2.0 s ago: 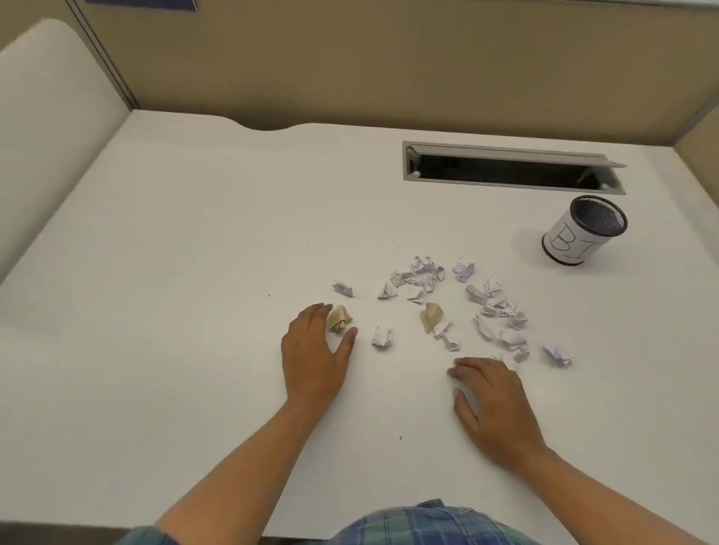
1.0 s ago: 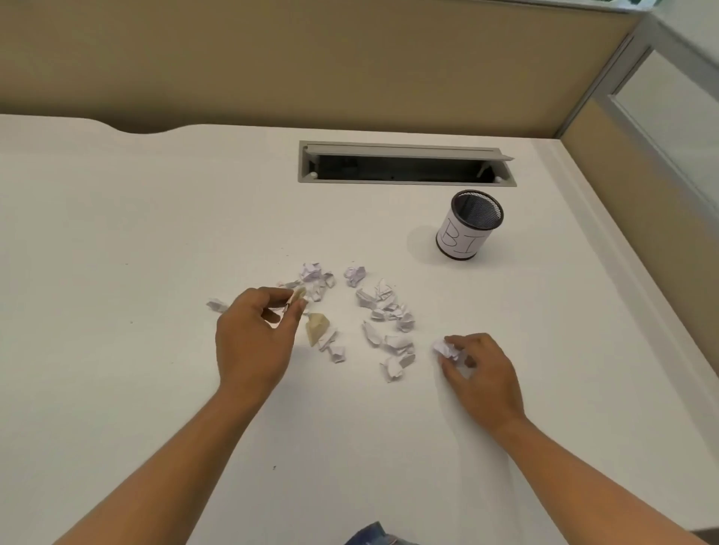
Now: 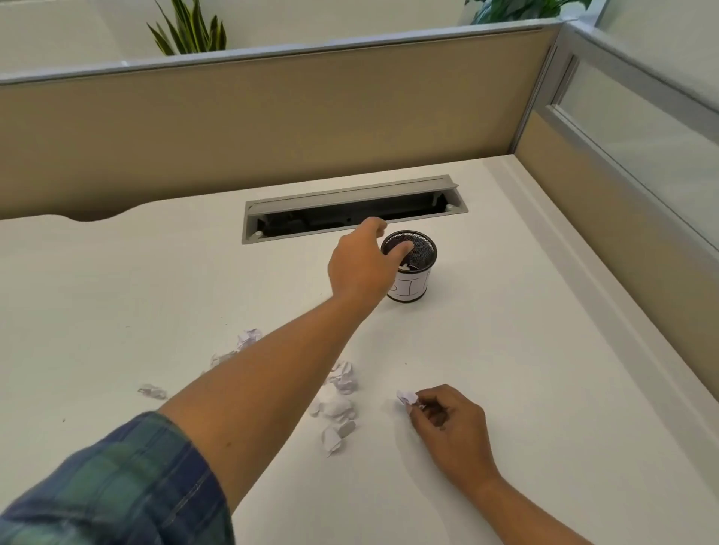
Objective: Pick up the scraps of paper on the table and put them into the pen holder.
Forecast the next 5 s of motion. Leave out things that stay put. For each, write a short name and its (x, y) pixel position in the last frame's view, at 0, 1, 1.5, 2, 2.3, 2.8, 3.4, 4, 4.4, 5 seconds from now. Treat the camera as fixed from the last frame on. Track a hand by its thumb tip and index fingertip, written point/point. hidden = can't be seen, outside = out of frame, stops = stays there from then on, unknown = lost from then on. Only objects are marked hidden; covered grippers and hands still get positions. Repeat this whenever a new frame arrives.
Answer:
white crumpled paper scrap: (331, 439) (331, 439) (331, 439) (330, 445) (319, 447) (343, 361) (397, 261) hidden hidden hidden
small white paper scrap: (152, 391) (152, 391) (152, 391) (152, 391) (152, 391) (165, 377) (299, 297) (402, 241) hidden hidden
left hand: (408, 238)/(384, 226) (220, 385)/(209, 371) (164, 434)/(158, 418) (134, 424)/(128, 409) (138, 391)/(143, 373) (158, 373)/(164, 377) (302, 290)/(298, 291) (402, 237)/(393, 237) (368, 281)/(359, 273) (174, 420)/(167, 408)
right hand: (407, 406)/(409, 406) (397, 253)/(393, 246) (329, 409)/(325, 401) (314, 460)/(323, 446) (317, 458)/(311, 461) (340, 366)/(336, 370) (415, 238)/(410, 235) (448, 272)/(443, 271) (434, 310)/(430, 307) (339, 437)/(335, 424)

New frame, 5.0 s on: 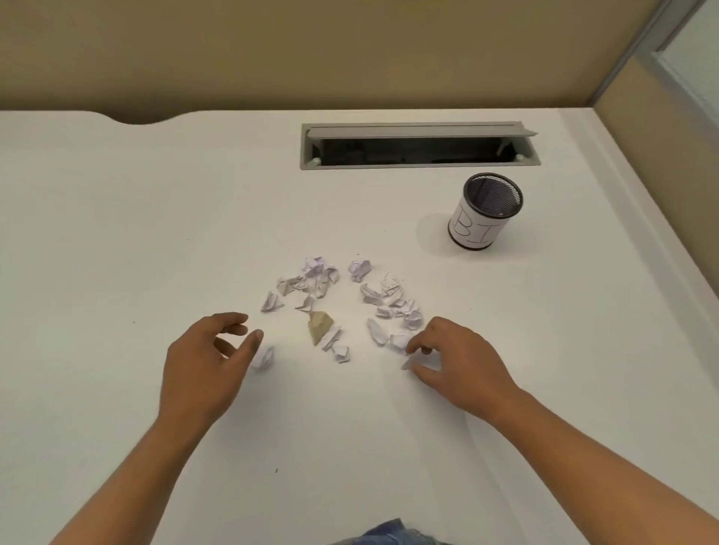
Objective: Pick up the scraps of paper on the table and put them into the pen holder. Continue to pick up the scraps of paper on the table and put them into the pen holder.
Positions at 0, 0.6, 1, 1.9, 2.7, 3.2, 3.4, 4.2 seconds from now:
small white paper scrap: (407, 364) (400, 360) (438, 293) hidden hidden hidden hidden hidden
white crumpled paper scrap: (264, 358) (267, 360) (266, 361) (424, 213) hidden hidden hidden hidden
white crumpled paper scrap: (400, 342) (400, 342) (400, 342) (400, 342) (400, 342) (400, 342) (400, 341) (403, 362)
left hand: (257, 332)/(249, 320) (262, 355)/(252, 343) (266, 350)/(255, 362) (436, 197)/(421, 192) (405, 242)/(397, 232) (291, 332)/(284, 325) (286, 332)/(280, 325) (324, 317)/(318, 316)
right hand: (411, 367)/(407, 355) (402, 364)/(405, 364) (438, 296)/(445, 295) (512, 223)/(510, 223) (467, 307)/(466, 301) (395, 357)/(397, 337) (396, 346)/(396, 338) (421, 310)/(422, 315)

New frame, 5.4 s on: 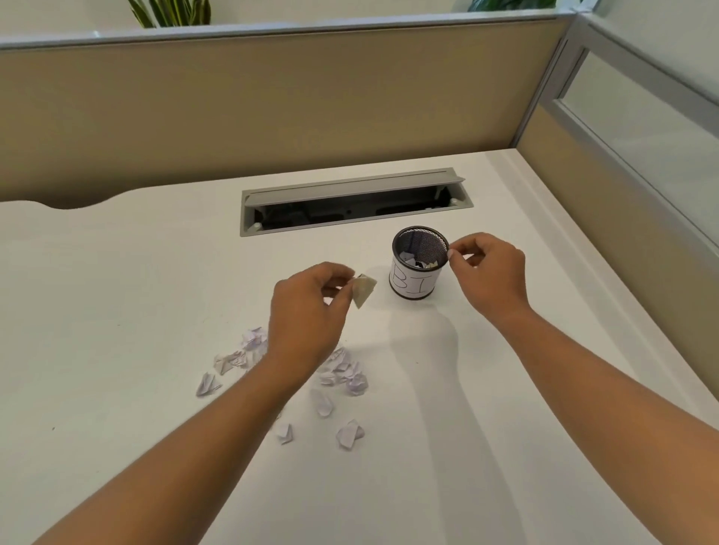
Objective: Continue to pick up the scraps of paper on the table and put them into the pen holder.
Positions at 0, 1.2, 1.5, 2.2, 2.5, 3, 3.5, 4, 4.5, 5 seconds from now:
tan folded paper scrap: (363, 289) (414, 258) stops
white crumpled paper scrap: (349, 434) (349, 434) (361, 433) (381, 383) (401, 330) (427, 251) hidden hidden hidden hidden
white triangular paper scrap: (207, 385) (207, 385) (207, 385) (200, 386) (187, 377) (300, 274) (412, 239) hidden hidden hidden
left hand: (354, 281)/(352, 271) (209, 405)/(193, 390) (183, 404)/(167, 392) (202, 382)/(200, 380) (196, 372)/(191, 371) (303, 269)/(296, 260) (415, 234)/(406, 217) (340, 277)/(330, 271) (252, 410)/(245, 403) (270, 412)/(263, 398)
right hand: (451, 253)/(450, 252) (343, 448)/(346, 419) (342, 443)/(348, 436) (365, 392)/(374, 388) (388, 336)/(400, 336) (426, 248)/(427, 248) (441, 268)/(448, 272) (415, 317)/(419, 318) (359, 392)/(354, 375) (361, 393)/(364, 392)

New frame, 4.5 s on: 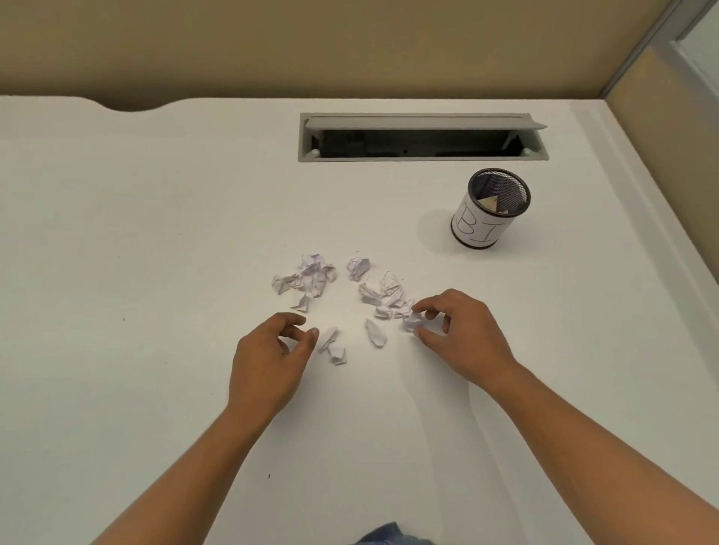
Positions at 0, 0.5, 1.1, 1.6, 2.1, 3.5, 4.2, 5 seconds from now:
white crumpled paper scrap: (412, 324) (420, 326) (459, 278) (509, 194) hidden hidden hidden hidden
narrow white paper scrap: (328, 338) (323, 335) (338, 301) (397, 243) (493, 178) hidden hidden hidden
small white paper scrap: (403, 311) (403, 311) (403, 311) (403, 311) (403, 311) (409, 316) (479, 242) hidden
small white crumpled paper scrap: (337, 355) (337, 355) (337, 355) (337, 355) (337, 355) (337, 355) (328, 365) (463, 206)
left hand: (313, 329)/(306, 321) (328, 334)/(320, 320) (335, 306)/(331, 310) (401, 238)/(395, 237) (500, 172)/(493, 173) (325, 350)/(323, 340) (338, 361)/(327, 362) (466, 202)/(456, 206)
right hand: (416, 328)/(413, 312) (418, 329)/(423, 328) (458, 275)/(472, 277) (510, 187)/(510, 189) (531, 227)/(530, 224) (421, 319)/(420, 319) (488, 256)/(493, 255) (530, 229)/(523, 223)

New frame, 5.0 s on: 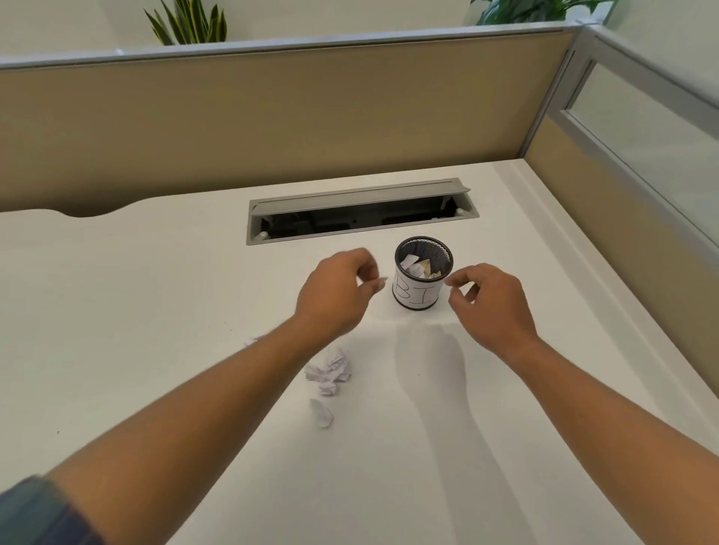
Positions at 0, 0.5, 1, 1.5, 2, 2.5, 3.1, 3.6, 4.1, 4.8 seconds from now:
elongated white paper scrap: (321, 412) (321, 412) (321, 412) (321, 412) (325, 400) (353, 343) (420, 269) hidden hidden hidden
off-white crumpled paper scrap: (227, 370) (227, 370) (227, 370) (227, 370) (219, 369) (212, 360) (334, 290) (411, 253) hidden hidden
left hand: (384, 276)/(374, 281) (397, 251)/(398, 247) (225, 383)/(223, 376) (197, 383)/(195, 375) (223, 372)/(219, 361) (213, 362)/(208, 361) (337, 288)/(330, 281) (417, 247)/(406, 236) (325, 334)/(315, 325) (213, 415)/(216, 405)
right hand: (453, 291)/(445, 286) (469, 327)/(461, 320) (345, 399)/(342, 393) (310, 423)/(317, 417) (324, 403)/(329, 411) (354, 343)/(356, 349) (432, 259)/(425, 262) (455, 284)/(446, 271) (403, 342)/(393, 329) (323, 394)/(327, 388)

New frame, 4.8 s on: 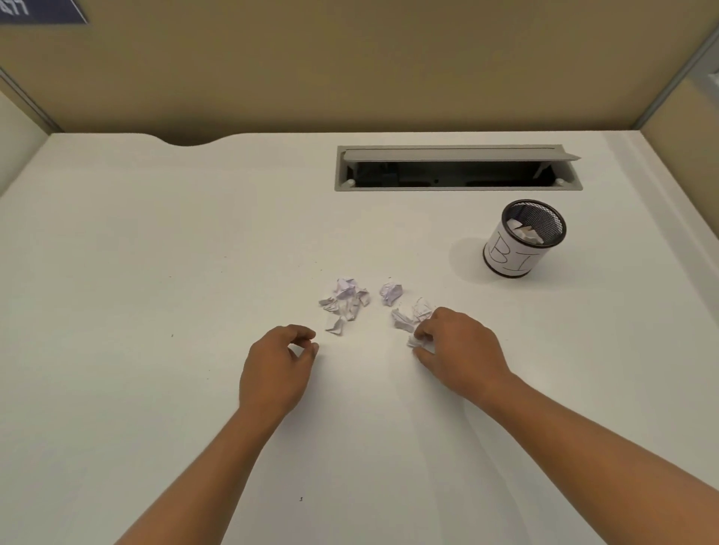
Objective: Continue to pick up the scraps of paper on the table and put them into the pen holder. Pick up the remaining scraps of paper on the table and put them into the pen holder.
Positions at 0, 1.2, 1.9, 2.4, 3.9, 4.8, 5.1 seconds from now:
small white paper scrap: (417, 342) (538, 231) hidden hidden hidden hidden hidden
small white folded paper scrap: (336, 327) (352, 319) (525, 215) hidden hidden hidden hidden
white crumpled paper scrap: (426, 326) (426, 326) (426, 326) (426, 326) (443, 345) (537, 227) hidden
white crumpled paper scrap: (331, 303) hidden hidden hidden (330, 304) (396, 276) (441, 250)
left hand: (310, 344)/(312, 335) (345, 313)/(347, 320) (521, 203)/(514, 207) (472, 218)/(457, 223) (325, 303)/(323, 306) (395, 275)/(392, 278) (444, 243)/(440, 242)
right hand: (413, 342)/(415, 337) (536, 231)/(539, 233) (569, 266)/(564, 264) (557, 291)/(554, 289) (439, 349)/(439, 337) (547, 222)/(540, 214) (562, 234)/(558, 226)

